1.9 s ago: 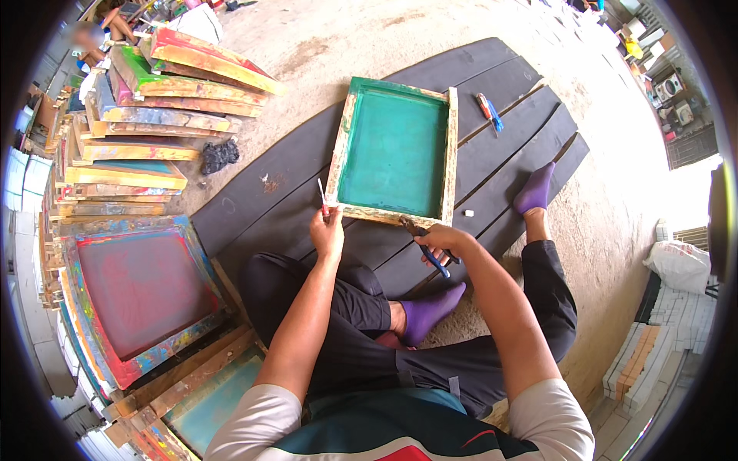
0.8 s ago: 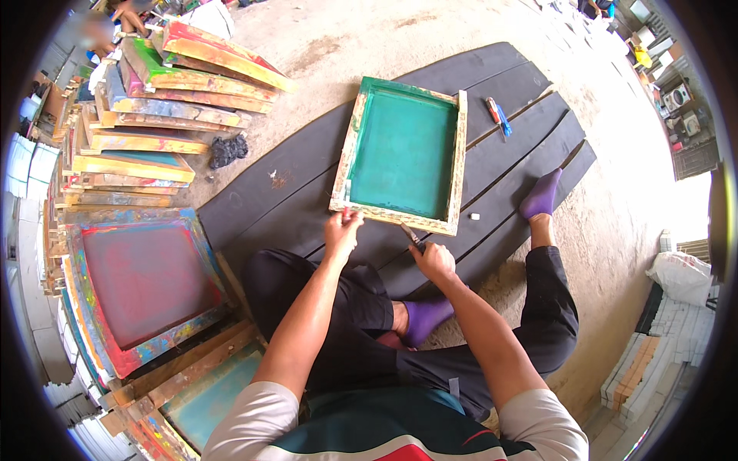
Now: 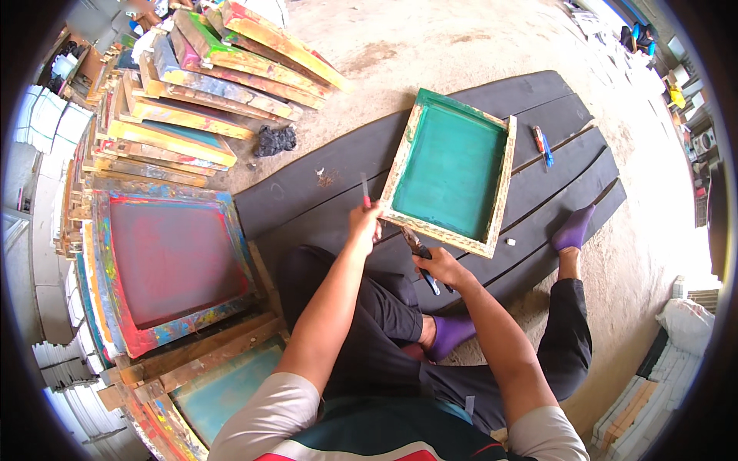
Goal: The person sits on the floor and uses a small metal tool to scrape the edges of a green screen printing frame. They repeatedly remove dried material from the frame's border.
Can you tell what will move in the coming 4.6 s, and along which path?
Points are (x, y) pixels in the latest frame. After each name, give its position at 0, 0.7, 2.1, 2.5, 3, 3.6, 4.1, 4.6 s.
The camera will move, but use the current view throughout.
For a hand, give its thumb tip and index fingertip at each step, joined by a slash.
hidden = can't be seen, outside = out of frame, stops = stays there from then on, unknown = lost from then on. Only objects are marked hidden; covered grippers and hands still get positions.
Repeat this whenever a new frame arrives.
red-handled screwdriver: (366, 195) (347, 183) (390, 218) (395, 219) (320, 180) (330, 187) (338, 186) (380, 188)
blue-handled pliers: (421, 254) (452, 264) (443, 255) (421, 255) (434, 264) (448, 248) (446, 242) (445, 257)
left hand: (381, 202)/(381, 208) (362, 185)/(362, 197) (403, 225)/(398, 232) (405, 230)/(404, 234) (337, 176)/(337, 185) (345, 182)/(346, 195) (352, 182)/(354, 193) (391, 201)/(390, 204)
right hand: (414, 258)/(422, 269) (444, 262)/(446, 270) (437, 262)/(450, 269) (416, 266)/(429, 272) (425, 268)/(434, 279) (444, 257)/(454, 255) (449, 252)/(458, 252) (437, 261)/(441, 266)

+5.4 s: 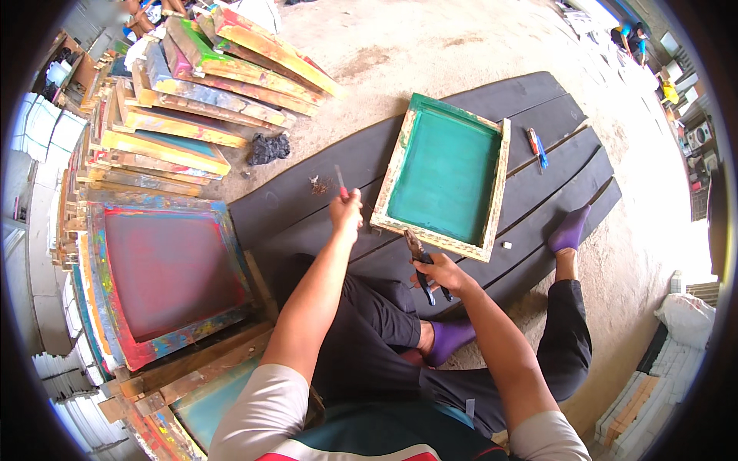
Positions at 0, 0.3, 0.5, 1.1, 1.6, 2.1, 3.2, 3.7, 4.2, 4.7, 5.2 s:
red-handled screwdriver: (343, 187) (296, 188) (319, 184) (359, 201) (363, 201) (366, 203) (370, 207) (300, 194) (348, 200) (364, 209) (363, 208)
blue-handled pliers: (422, 260) (432, 268) (444, 270) (454, 264) (457, 261) (440, 254) (409, 255) (419, 259) (442, 269) stops
left hand: (357, 189)/(355, 200) (311, 180)/(311, 192) (335, 181)/(335, 192) (375, 206)/(375, 215) (378, 205)/(378, 215) (381, 209)/(380, 217) (383, 216)/(381, 220) (313, 184)/(317, 193) (363, 205)/(362, 208) (376, 215)/(374, 217) (375, 215)/(373, 218)
right hand: (415, 264)/(415, 264) (425, 269)/(427, 276) (436, 269)/(438, 277) (442, 258)/(447, 269) (444, 258)/(455, 270) (437, 264)/(450, 268) (404, 258)/(403, 255) (417, 268)/(415, 264) (440, 273)/(438, 273) (438, 263)/(437, 268) (438, 259)/(438, 269)

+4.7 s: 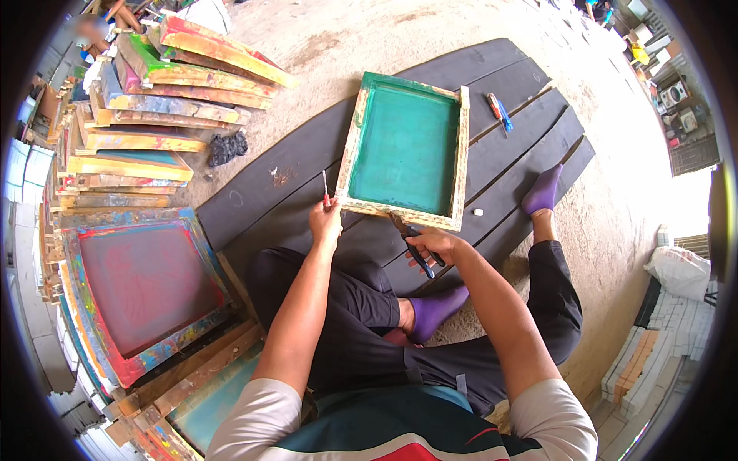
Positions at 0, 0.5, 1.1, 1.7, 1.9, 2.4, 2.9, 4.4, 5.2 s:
red-handled screwdriver: (326, 194) (326, 193) (328, 196) (348, 197) (334, 186) (266, 183) (327, 188) (343, 205) (275, 183)
blue-handled pliers: (412, 241) (412, 239) (404, 231) (383, 229) (381, 233) (395, 241) (410, 237) (378, 233) (395, 244)
left hand: (339, 198)/(338, 201) (339, 199)/(337, 201) (338, 201)/(337, 206) (360, 206)/(360, 208) (346, 195)/(346, 199) (279, 176)/(280, 189) (336, 194)/(335, 198) (356, 211)/(358, 213) (292, 177)/(293, 187)
right hand: (408, 239)/(408, 244) (407, 234)/(409, 245) (408, 238)/(419, 236) (382, 240)/(395, 242) (373, 238)/(382, 247) (390, 244)/(395, 256) (404, 236)/(408, 244) (377, 245)/(391, 248) (388, 246)/(399, 255)

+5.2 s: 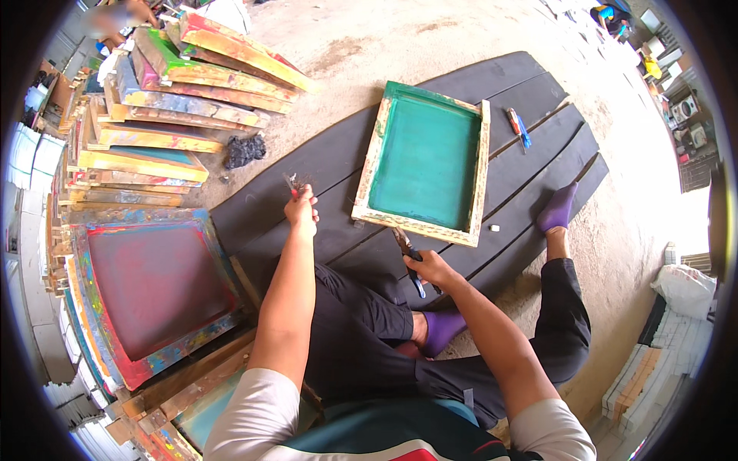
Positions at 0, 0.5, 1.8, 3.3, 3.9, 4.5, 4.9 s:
red-handled screwdriver: (292, 189) (348, 198) (366, 209) (279, 194) (288, 186) (297, 185) (333, 194)
blue-handled pliers: (411, 256) (413, 250) (397, 244) (413, 251) (421, 245) (409, 242) (404, 241)
left hand: (310, 183)/(310, 193) (356, 210)/(354, 208) (378, 221)/(378, 224) (284, 195)/(283, 197) (298, 189)/(297, 192) (308, 187)/(308, 195) (345, 202)/(342, 213)
right hand: (403, 258)/(414, 268) (406, 247)/(413, 260) (397, 255)/(409, 252) (405, 247)/(410, 262) (412, 237)/(413, 249) (406, 248)/(418, 259) (401, 249)/(413, 255)

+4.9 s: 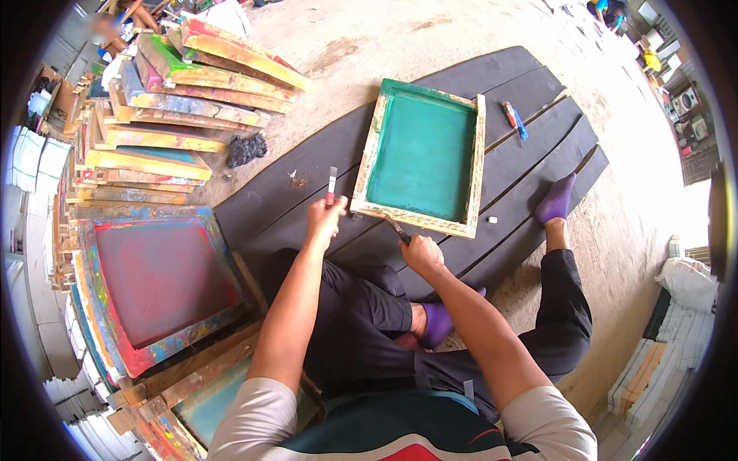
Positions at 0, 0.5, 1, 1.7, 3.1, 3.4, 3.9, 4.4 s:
red-handled screwdriver: (331, 190) (337, 198) (278, 186) (335, 189) (346, 192) stops
blue-handled pliers: (402, 235) (372, 235) (402, 251) (410, 235) (418, 226) (425, 226) (402, 229) (375, 227)
left hand: (342, 198)/(340, 208) (347, 209)/(344, 212) (293, 183)/(291, 187) (342, 197)/(339, 198) (352, 204)/(346, 204) (353, 202)/(347, 205) (352, 203)/(346, 203) (355, 204)/(355, 208)
right hand: (399, 243)/(411, 248) (375, 247)/(386, 248) (392, 251)/(399, 260) (400, 236)/(410, 241) (408, 227)/(420, 234) (408, 223)/(420, 226) (399, 239)/(413, 241) (372, 237)/(389, 239)

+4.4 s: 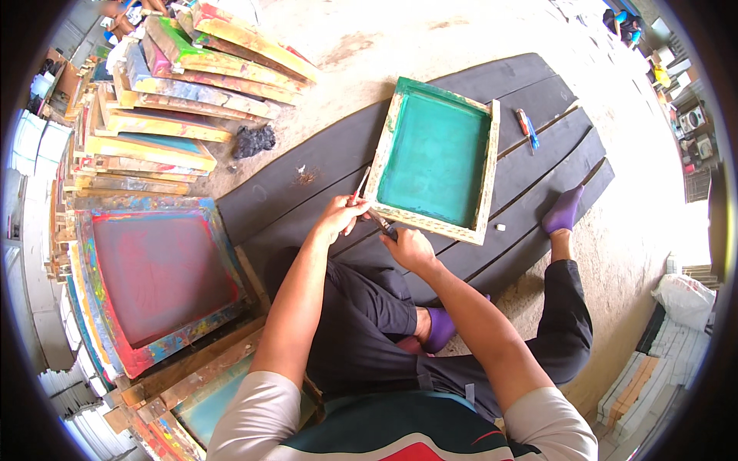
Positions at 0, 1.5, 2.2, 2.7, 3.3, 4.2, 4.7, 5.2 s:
red-handled screwdriver: (357, 191) (397, 204) (309, 167) (307, 167) (356, 187) (359, 207) (286, 173) (335, 177)
blue-handled pliers: (386, 227) (437, 248) (409, 249) (420, 245) (406, 232) (384, 232) (408, 247) (411, 241)
left hand: (368, 202)/(368, 207) (396, 210)/(390, 205) (321, 173)/(315, 179) (321, 170)/(314, 180) (361, 195)/(354, 199) (372, 215)/(367, 219) (303, 168)/(303, 181) (348, 184)/(344, 194)
right hand: (383, 238)/(399, 240) (432, 245)/(427, 246) (400, 248)/(405, 260) (406, 241)/(418, 252) (404, 239)/(418, 244) (394, 241)/(406, 239) (400, 246)/(405, 255) (404, 235)/(408, 245)

